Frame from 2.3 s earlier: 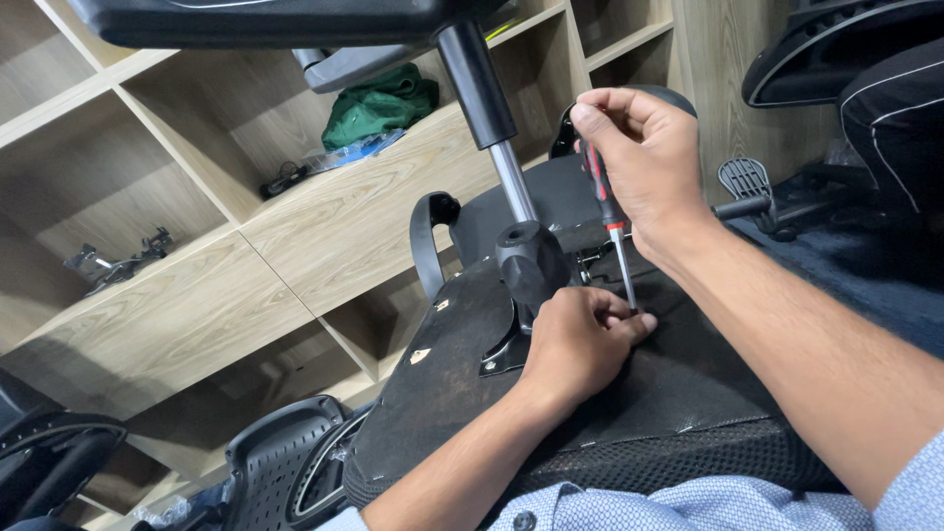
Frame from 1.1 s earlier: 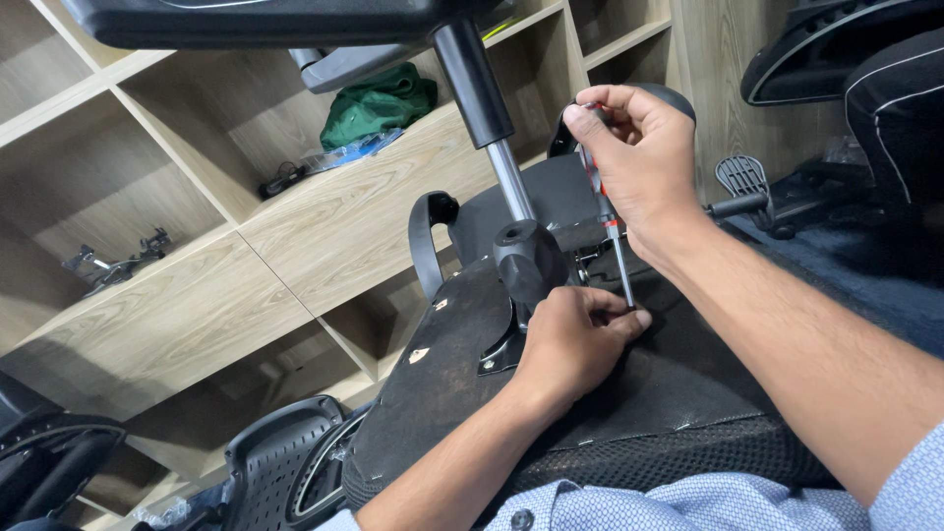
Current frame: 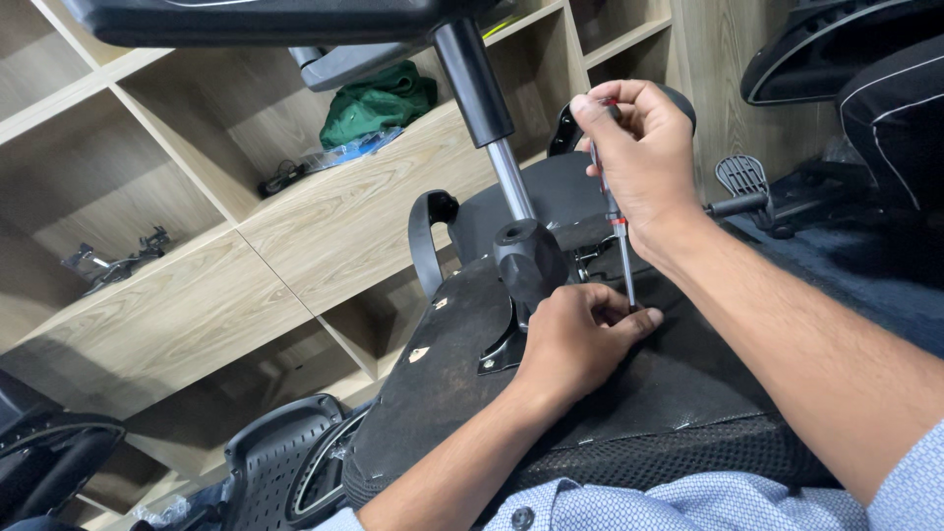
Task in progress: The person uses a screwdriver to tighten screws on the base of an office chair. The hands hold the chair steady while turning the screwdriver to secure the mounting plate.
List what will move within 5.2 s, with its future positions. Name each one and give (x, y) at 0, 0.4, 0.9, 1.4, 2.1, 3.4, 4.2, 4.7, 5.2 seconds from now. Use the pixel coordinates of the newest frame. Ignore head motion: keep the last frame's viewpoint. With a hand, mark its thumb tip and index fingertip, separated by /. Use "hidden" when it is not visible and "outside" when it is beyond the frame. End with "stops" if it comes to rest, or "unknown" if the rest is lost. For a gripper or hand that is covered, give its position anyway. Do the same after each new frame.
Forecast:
right hand: (580, 104)/(586, 104) (597, 102)/(590, 101) (578, 109)/(581, 102) (577, 99)/(587, 104) (581, 108)/(588, 103) (595, 98)/(586, 96) (607, 97)/(599, 97) (595, 100)/(586, 97) (576, 116)/(589, 103)

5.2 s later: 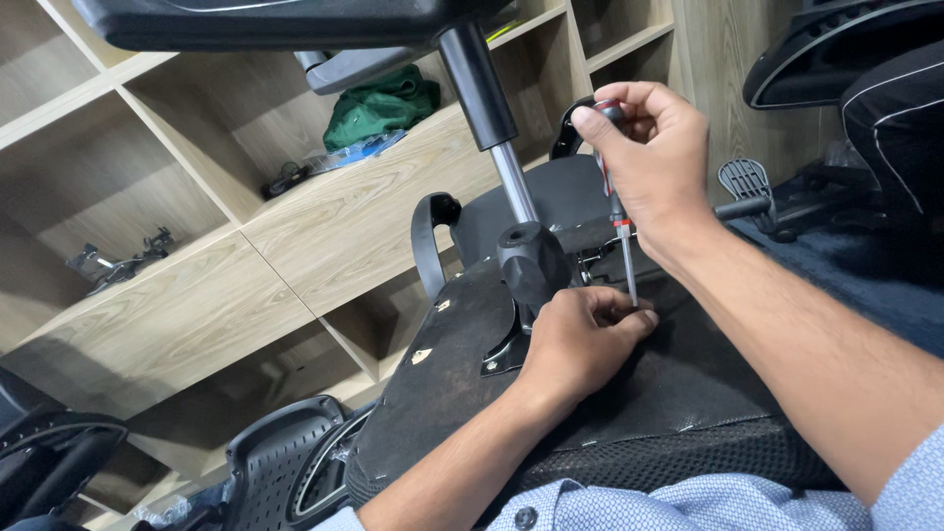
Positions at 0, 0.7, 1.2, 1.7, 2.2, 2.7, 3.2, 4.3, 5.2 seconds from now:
left hand: (652, 317)/(642, 319) (647, 317)/(636, 322) (650, 318)/(636, 324) (654, 320)/(632, 328) (652, 322)/(632, 328) (651, 317)/(634, 321) (650, 319)/(639, 319) (657, 322)/(629, 335) (649, 319)/(638, 323)
right hand: (581, 121)/(593, 108) (590, 113)/(591, 104) (587, 106)/(595, 104) (611, 105)/(601, 106) (617, 100)/(608, 89) (594, 113)/(599, 101) (574, 112)/(594, 100) (602, 104)/(596, 94) (592, 106)/(593, 105)

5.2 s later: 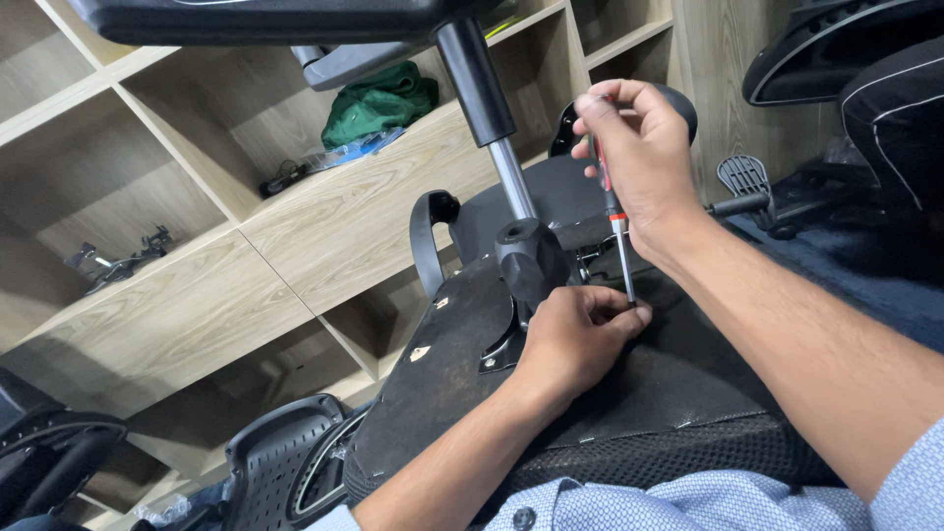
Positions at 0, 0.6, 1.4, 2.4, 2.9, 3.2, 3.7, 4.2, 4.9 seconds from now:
right hand: (586, 103)/(588, 102) (602, 98)/(592, 101) (577, 111)/(584, 99) (616, 97)/(598, 95) (599, 98)/(588, 101) (599, 99)/(598, 102) (614, 94)/(600, 98) (624, 90)/(605, 92) (614, 93)/(600, 97)

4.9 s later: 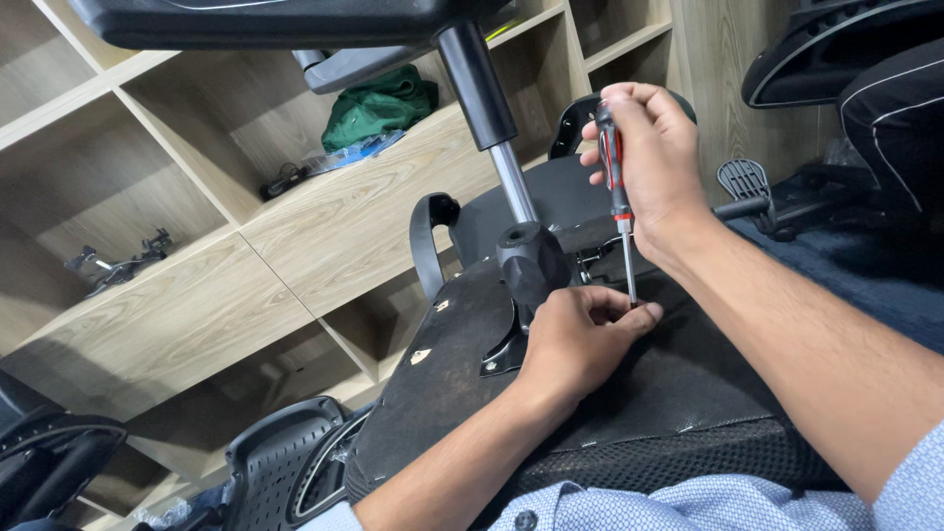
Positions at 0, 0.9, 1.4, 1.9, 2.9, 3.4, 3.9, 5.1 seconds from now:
right hand: (617, 96)/(603, 100) (624, 94)/(608, 89) (603, 104)/(605, 98) (589, 104)/(598, 98) (604, 95)/(602, 98) (620, 93)/(610, 95) (631, 94)/(614, 94) (610, 102)/(606, 100)

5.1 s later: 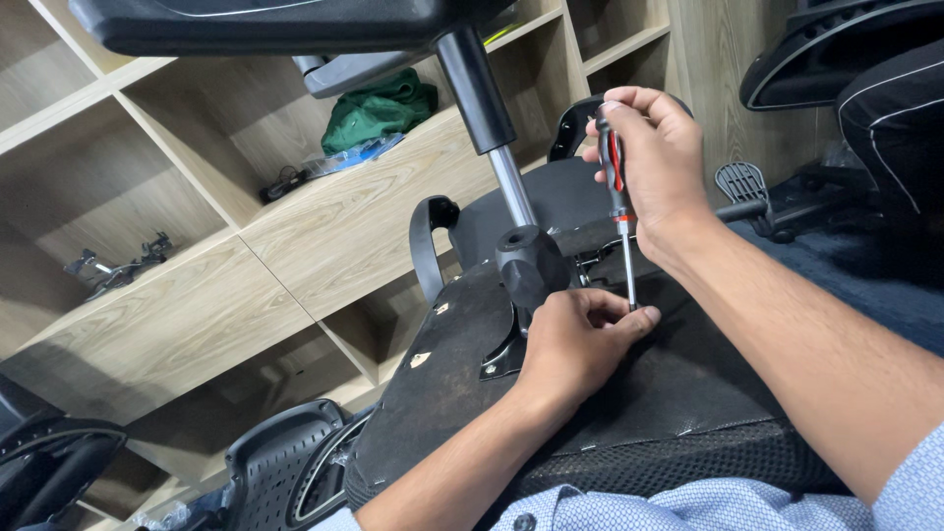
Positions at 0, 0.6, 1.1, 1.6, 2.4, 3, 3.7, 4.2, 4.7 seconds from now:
right hand: (608, 106)/(604, 104) (612, 99)/(606, 102) (626, 100)/(607, 98) (607, 103)/(601, 96) (617, 101)/(602, 98) (610, 101)/(604, 96) (614, 93)/(594, 97) (601, 94)/(588, 96) (592, 94)/(587, 102)

